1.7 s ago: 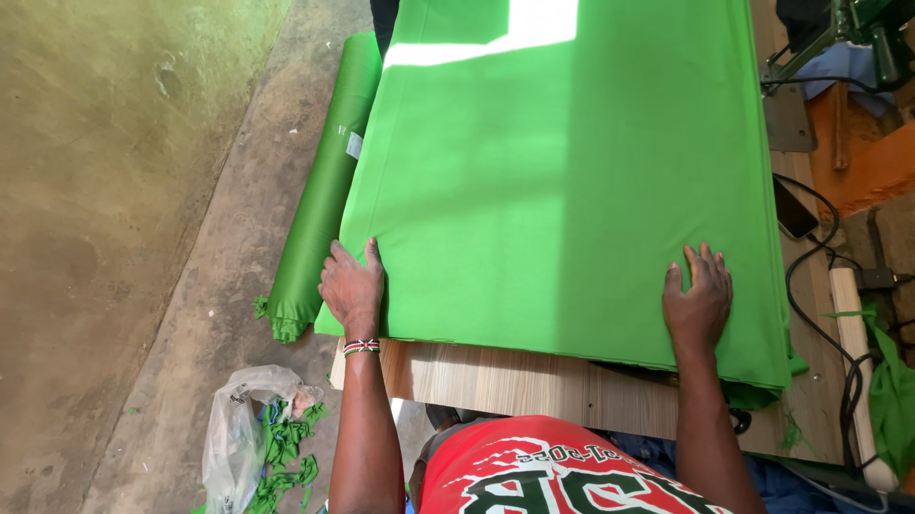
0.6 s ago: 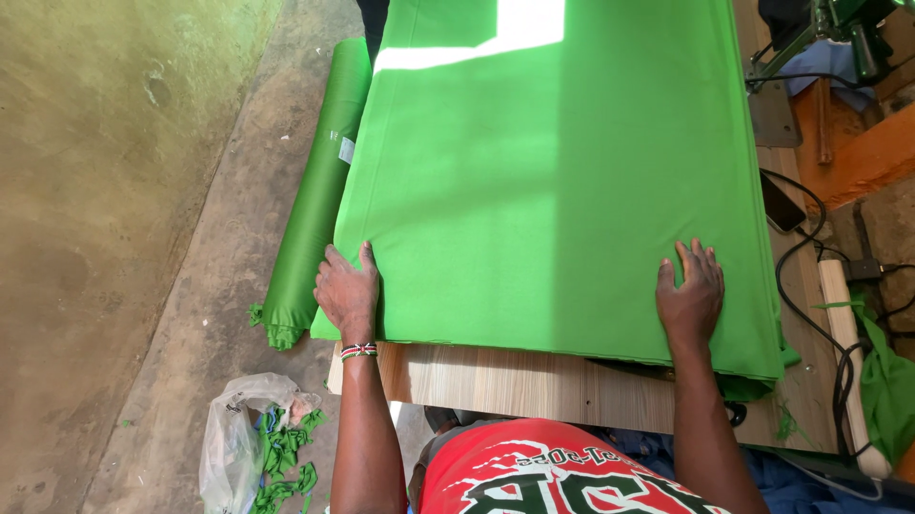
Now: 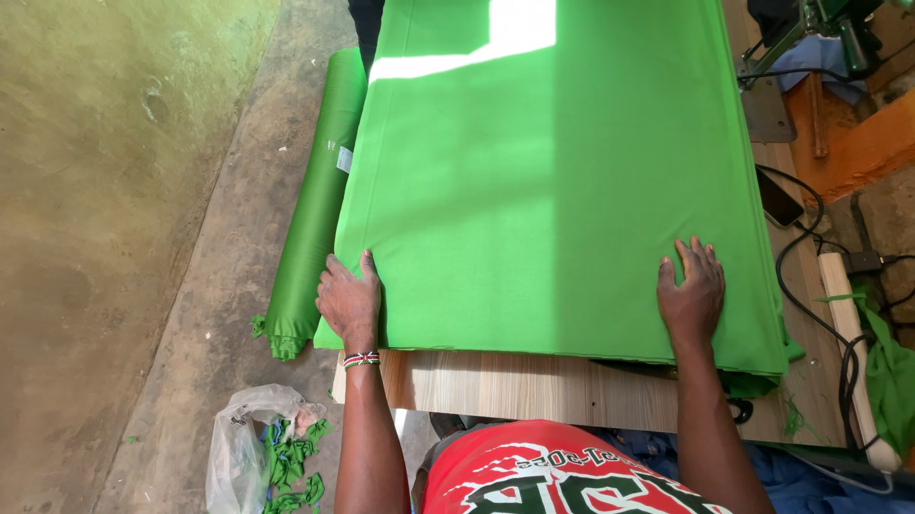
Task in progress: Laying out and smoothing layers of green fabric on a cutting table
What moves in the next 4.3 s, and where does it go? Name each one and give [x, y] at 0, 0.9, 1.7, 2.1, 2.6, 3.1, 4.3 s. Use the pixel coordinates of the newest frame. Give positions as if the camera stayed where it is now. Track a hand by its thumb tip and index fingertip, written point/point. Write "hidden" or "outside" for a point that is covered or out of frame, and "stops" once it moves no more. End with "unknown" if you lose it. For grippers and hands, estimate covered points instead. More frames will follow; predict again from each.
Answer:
left hand: [366, 251]/[331, 260] [365, 251]/[331, 260] [366, 253]/[331, 259] [368, 258]/[329, 256] [373, 263]/[336, 262] [374, 264]/[337, 263] [326, 456]/[331, 450]

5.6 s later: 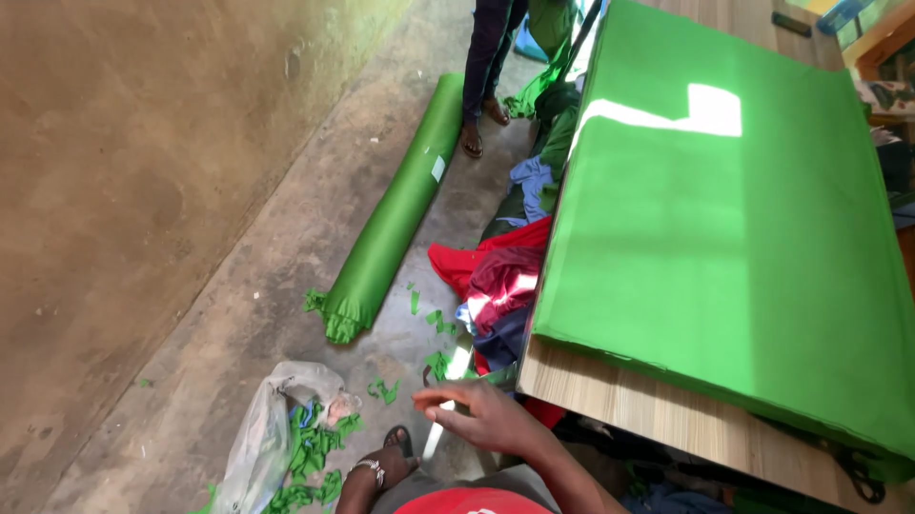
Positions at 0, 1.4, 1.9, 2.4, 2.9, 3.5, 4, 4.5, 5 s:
green fabric sheet: [546, 50] [511, 261] [448, 317] [488, 297] [487, 325] [439, 279] [432, 287] [457, 331] [432, 295]
left hand: [423, 463]/[398, 438] [486, 338]/[475, 318] [437, 408]/[436, 408] [396, 456]/[424, 433] [358, 417]/[360, 397] [163, 356]/[163, 354] [255, 399]/[242, 386] [334, 338]/[331, 333] [333, 384]/[343, 388]
right hand: [429, 417]/[416, 404] [522, 345]/[522, 335] [536, 359]/[507, 350] [484, 502]/[483, 478] [563, 488]/[549, 462] [583, 463]/[576, 456] [519, 459]/[510, 454] [573, 497]/[564, 492] [504, 436]/[498, 412]

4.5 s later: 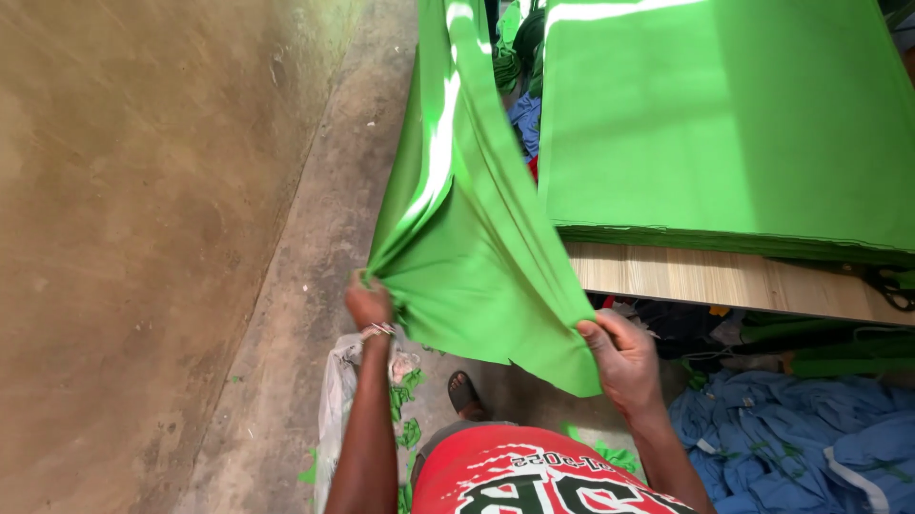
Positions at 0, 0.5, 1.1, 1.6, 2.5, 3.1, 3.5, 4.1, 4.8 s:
green fabric sheet: [465, 228] [425, 186] [469, 147] [487, 159] [474, 137] [497, 122] [516, 114] [519, 104] [494, 90]
left hand: [371, 275]/[368, 273] [366, 270]/[374, 274] [508, 235]/[478, 222] [438, 198]/[447, 192] [390, 202]/[383, 196] [501, 180]/[500, 167] [495, 185]/[484, 185] [530, 168]/[522, 169] [510, 178]/[507, 183]
right hand: [584, 321]/[578, 322] [522, 298]/[516, 286] [502, 274]/[501, 282] [563, 218]/[546, 212] [560, 218]/[564, 221] [539, 203]/[543, 207] [582, 188]/[582, 189] [566, 168]/[566, 170] [523, 187]/[522, 180]

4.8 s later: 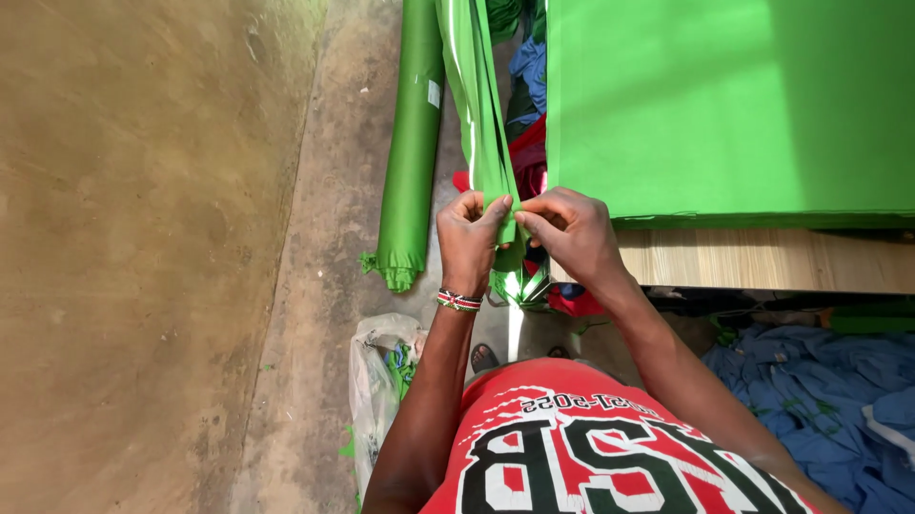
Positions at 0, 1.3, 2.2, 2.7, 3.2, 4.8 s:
green fabric sheet: [479, 107] [493, 121] [491, 142] [503, 154] [511, 168] [212, 73]
left hand: [507, 202]/[504, 207] [472, 253]/[474, 260] [448, 294]/[466, 278] [452, 313]/[456, 290] [445, 316]/[449, 293] unknown
right hand: [520, 217]/[519, 210] [483, 256]/[483, 253] [476, 306]/[480, 309] [476, 324]/[491, 337] [474, 329]/[478, 325] [477, 234]/[472, 234]

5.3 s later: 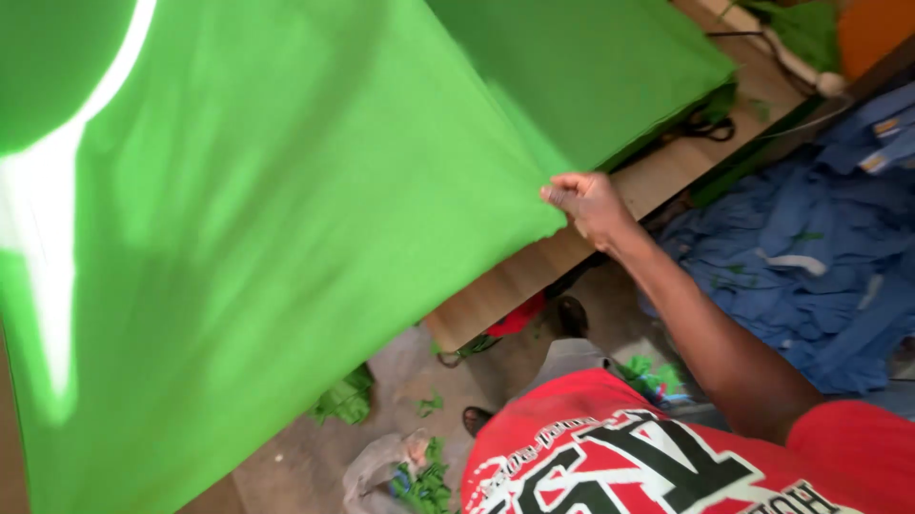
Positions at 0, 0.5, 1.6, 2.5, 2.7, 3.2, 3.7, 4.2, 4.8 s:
green fabric sheet: [250, 214] [391, 87] [509, 106] [512, 129] [514, 132] [484, 137] [513, 101] [499, 92] [475, 80]
right hand: [544, 192]/[548, 185] [653, 58]/[654, 50] [724, 47]/[717, 43] [730, 60]/[736, 58] [729, 63]/[736, 58] [731, 33]/[738, 19] [671, 12]/outside [597, 21]/outside outside

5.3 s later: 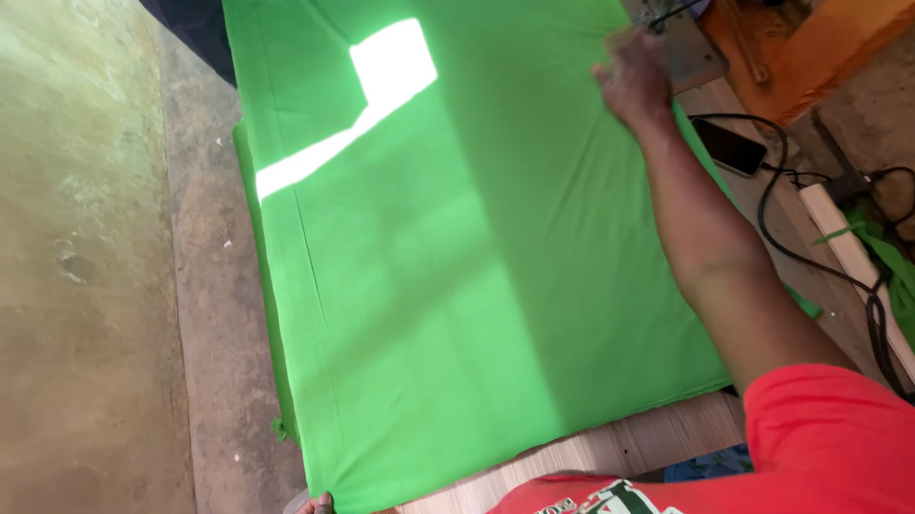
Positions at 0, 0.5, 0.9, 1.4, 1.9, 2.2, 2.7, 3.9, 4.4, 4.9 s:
green fabric sheet: [465, 221] [479, 242] [471, 256] [492, 312] [480, 301] [477, 321] [445, 353] [457, 343] [468, 302] [475, 287]
right hand: [594, 67]/[612, 42] [573, 155]/[586, 110] [667, 266]/[683, 225] [721, 271]/[725, 246] unknown

